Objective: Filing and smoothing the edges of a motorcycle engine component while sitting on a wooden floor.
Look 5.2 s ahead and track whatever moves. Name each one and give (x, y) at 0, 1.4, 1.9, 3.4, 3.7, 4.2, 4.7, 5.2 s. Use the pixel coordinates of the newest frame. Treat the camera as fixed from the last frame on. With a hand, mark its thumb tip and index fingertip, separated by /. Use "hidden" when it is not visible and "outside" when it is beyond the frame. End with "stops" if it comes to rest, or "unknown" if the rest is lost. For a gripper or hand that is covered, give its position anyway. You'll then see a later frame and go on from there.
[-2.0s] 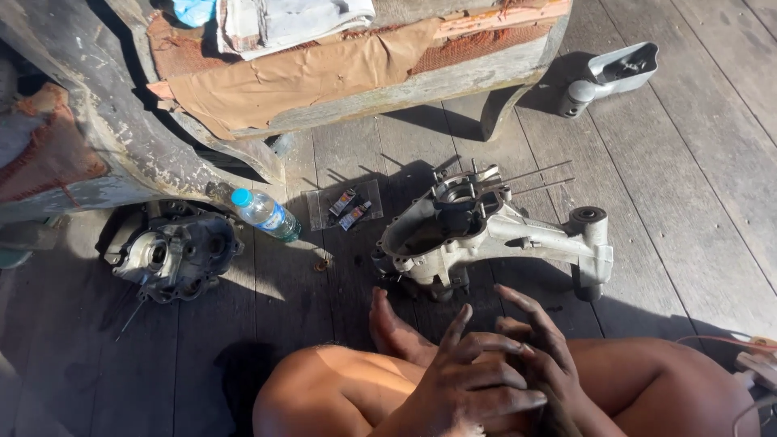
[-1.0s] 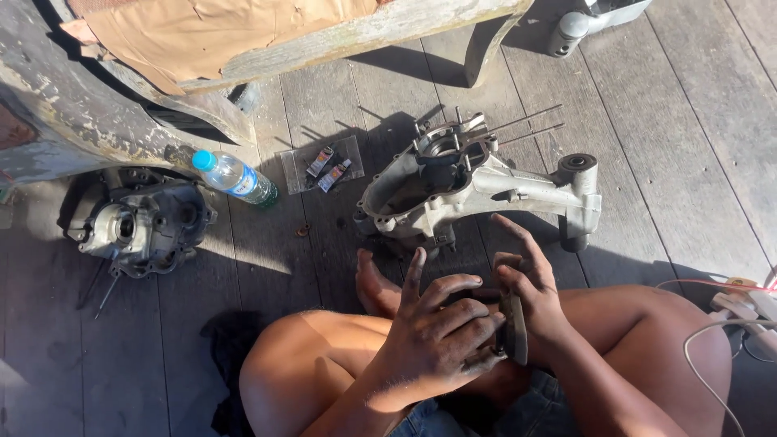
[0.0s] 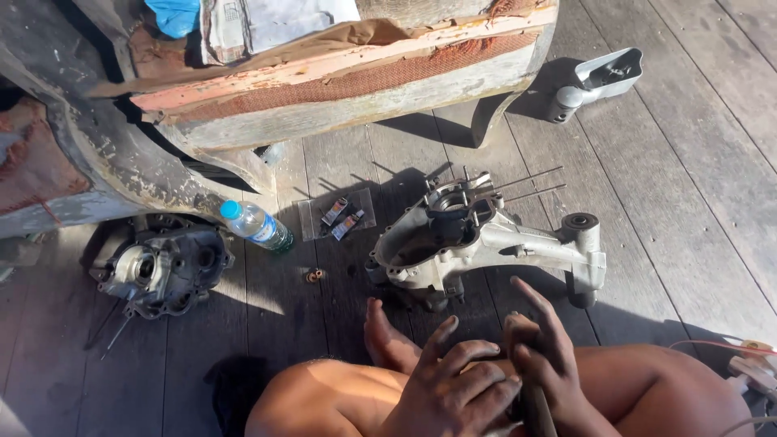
wire brush with flat handle: (534, 395) (693, 326) (672, 317) (521, 370) (479, 302) (516, 324) (518, 335) (543, 337)
small dark metal scraping tool: hidden hidden (523, 296) (417, 336) (466, 338) (483, 345) (492, 352) (463, 322)
left hand: (516, 399)/(516, 383) (542, 331)/(547, 330) (527, 306)/(529, 295) (436, 327)/(448, 325) (479, 344)/(477, 307) (490, 363)/(495, 329) (500, 367)/(499, 330) (481, 340)/(473, 310)
right hand: (518, 343)/(514, 278) (721, 289)/(661, 262) (720, 297)/(644, 268) (502, 427)/(498, 393) (476, 352)/(474, 336) (497, 341)/(482, 325) (505, 346)/(493, 341) (538, 334)/(501, 321)

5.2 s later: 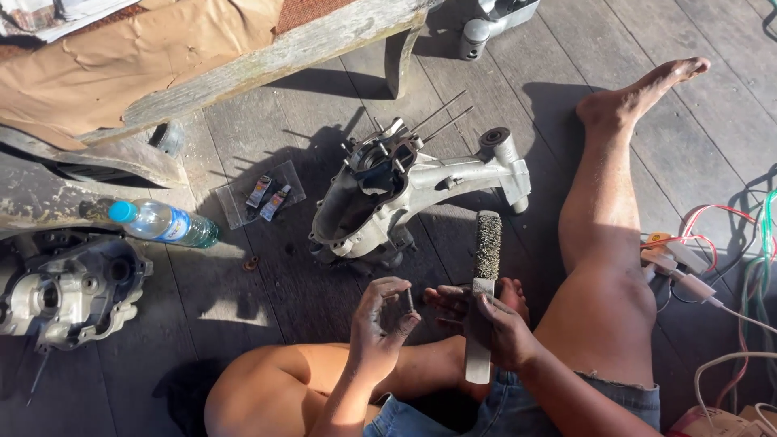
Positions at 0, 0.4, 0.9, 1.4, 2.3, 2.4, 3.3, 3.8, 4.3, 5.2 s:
wire brush with flat handle: (483, 297) (418, 336) (387, 323) (374, 325) (372, 320) (373, 320) (369, 340) (392, 270) (351, 316) (345, 327)
small dark metal scraping tool: (402, 305) (424, 334) hidden hidden hidden hidden (390, 317) hidden hidden hidden
clear empty plastic bottle with blue cap: hidden hidden hidden hidden hidden hidden (503, 249) (466, 222) (385, 184) (77, 2)
left hand: (422, 319)/(410, 290) (423, 339)/(423, 310) (396, 324)/(391, 294) (379, 320)/(373, 295) (389, 315)/(378, 292) (390, 314)/(380, 291) (406, 335)/(389, 302) (426, 280)/(419, 260) (357, 300)/(340, 275) (329, 313)/(311, 281)
right hand: (478, 296)/(443, 292) (435, 353)/(423, 363) (462, 274)/(498, 253) (598, 142)/(655, 118) (605, 100)/(685, 63) (605, 99)/(684, 66) (487, 329)/(497, 274) (449, 281)/(457, 248) (393, 257)/(404, 203) (350, 328)/(336, 253)

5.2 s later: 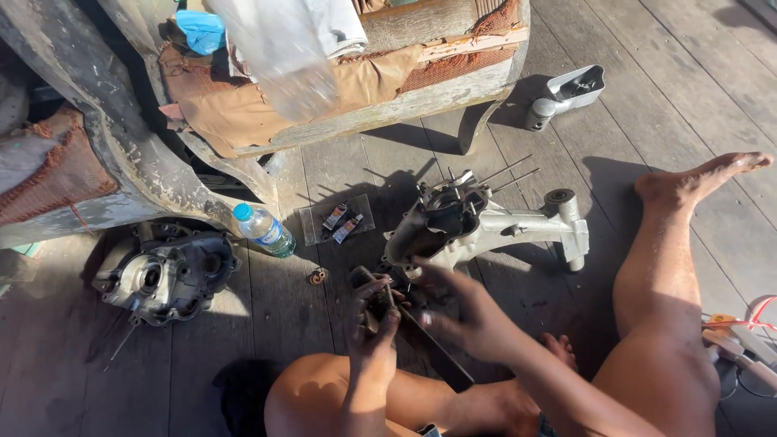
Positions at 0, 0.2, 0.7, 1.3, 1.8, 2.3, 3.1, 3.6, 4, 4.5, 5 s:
wire brush with flat handle: (410, 329) (448, 337) (491, 327) (499, 344) (540, 311) (549, 288) (522, 286) (512, 303) (524, 315) (489, 329) (509, 337)
small dark metal scraping tool: hidden (458, 321) (473, 326) (473, 339) hidden hidden hidden (485, 319) (487, 333) (477, 331) (493, 351)
left hand: (399, 314)/(385, 284) (458, 331)/(449, 296) (497, 350)/(484, 315) (505, 362)/(494, 323) (454, 310)/(444, 287) (420, 344)/(415, 342) (451, 335)/(457, 320) (503, 333)/(491, 305) (494, 342)/(493, 311) (496, 350)/(490, 319) (515, 373)/(507, 340)
right hand: (421, 327)/(416, 261) (460, 372)/(449, 352) (506, 344)/(492, 324) (504, 354)/(492, 326) (524, 323)/(506, 311) (516, 309)/(518, 297) (503, 312)/(500, 304) (495, 322)/(494, 316) (500, 334)/(494, 325) (512, 333)/(496, 321) (521, 342)/(499, 347)

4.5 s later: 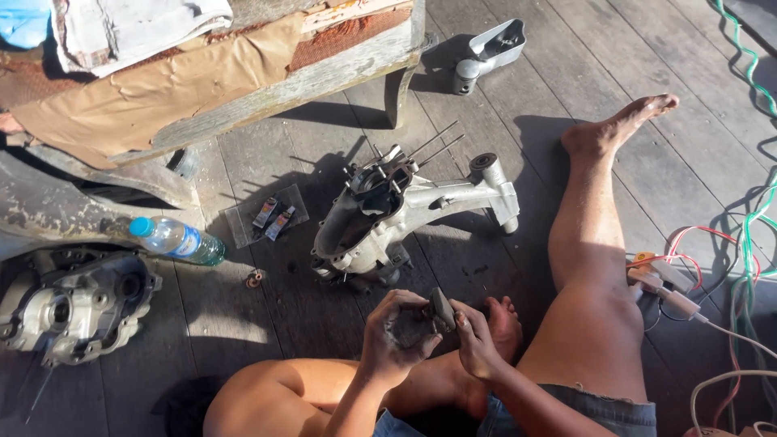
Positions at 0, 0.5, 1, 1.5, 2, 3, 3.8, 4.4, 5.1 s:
wire brush with flat handle: (443, 313) (460, 321) (442, 320) (441, 334) stops
small dark metal scraping tool: (416, 325) (434, 343) (416, 335) (344, 300) (376, 311) (381, 271) stops
left hand: (437, 342)/(429, 311) (456, 363)/(447, 330) (437, 348)/(430, 317) (365, 320)/(361, 296) (367, 298)/(381, 306) (346, 255)/(348, 244) (347, 257)/(357, 253) stops
right hand: (460, 317)/(446, 306) (463, 329)/(445, 335) (455, 329)/(432, 327) (444, 338)/(451, 329) (386, 319)/(379, 301) (372, 270)/(383, 270) (372, 267)/(384, 266) (379, 257)/(390, 276) (378, 266)/(394, 283)

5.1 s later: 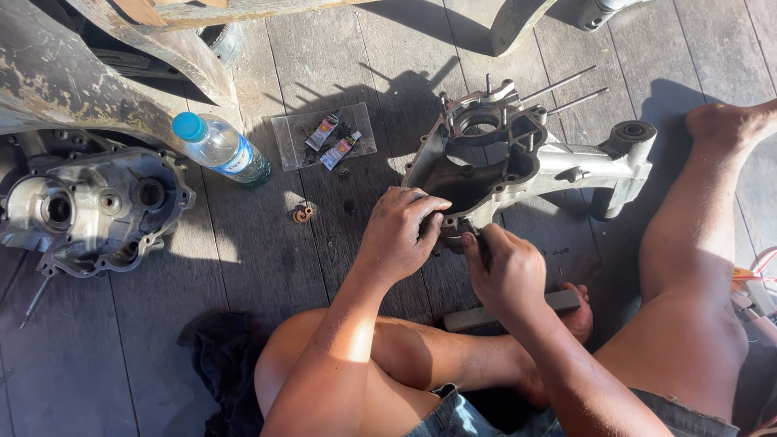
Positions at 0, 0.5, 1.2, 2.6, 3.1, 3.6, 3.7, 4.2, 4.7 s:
small dark metal scraping tool: (476, 237) (471, 227) (472, 230) hidden hidden hidden hidden (439, 229) (441, 239)
left hand: (436, 215)/(447, 206) (437, 215)/(446, 206) (454, 213)/(459, 210) (486, 237)/(476, 236) (445, 219)/(439, 219) (441, 222)/(416, 225) (438, 215)/(425, 219) (459, 229)/(449, 232) (432, 216)/(450, 219)
right hand: (472, 234)/(484, 257) (481, 222)/(477, 257) (483, 219)/(486, 251) (536, 309)/(539, 297) (565, 381)/(564, 349) (746, 208)/outside (746, 122)/outside outside (733, 81)/outside

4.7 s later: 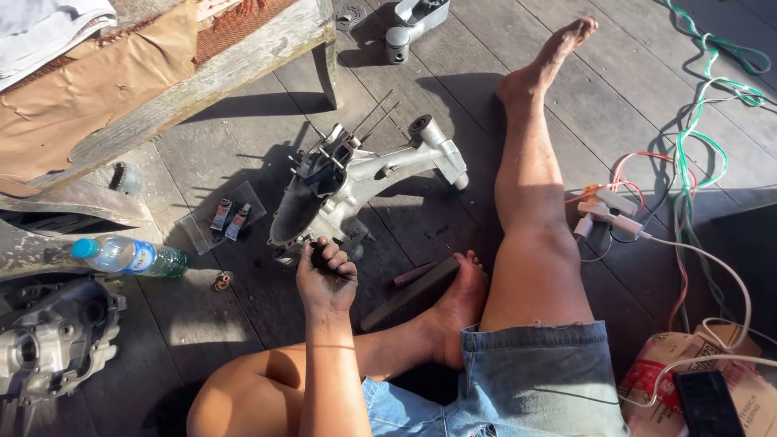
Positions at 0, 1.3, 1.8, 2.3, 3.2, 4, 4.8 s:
wire brush with flat handle: (410, 293) (410, 293) (410, 293) (410, 293) (410, 293) (416, 285) (398, 272)
small dark metal scraping tool: (321, 259) (303, 269) (269, 239) (287, 239) (277, 236) hidden hidden
left hand: (308, 244)/(320, 241) (308, 260)/(321, 276) (283, 226)/(286, 222) (301, 228)/(306, 234) (289, 228)/(296, 229) (408, 295)/(403, 276) (384, 291)/(383, 266)
right hand: (513, 56)/(579, 20) (528, 60)/(591, 44) (528, 72)/(590, 44) (527, 67)/(580, 38) (530, 75)/(583, 36) (523, 68)/(582, 39) (522, 67)/(582, 37)

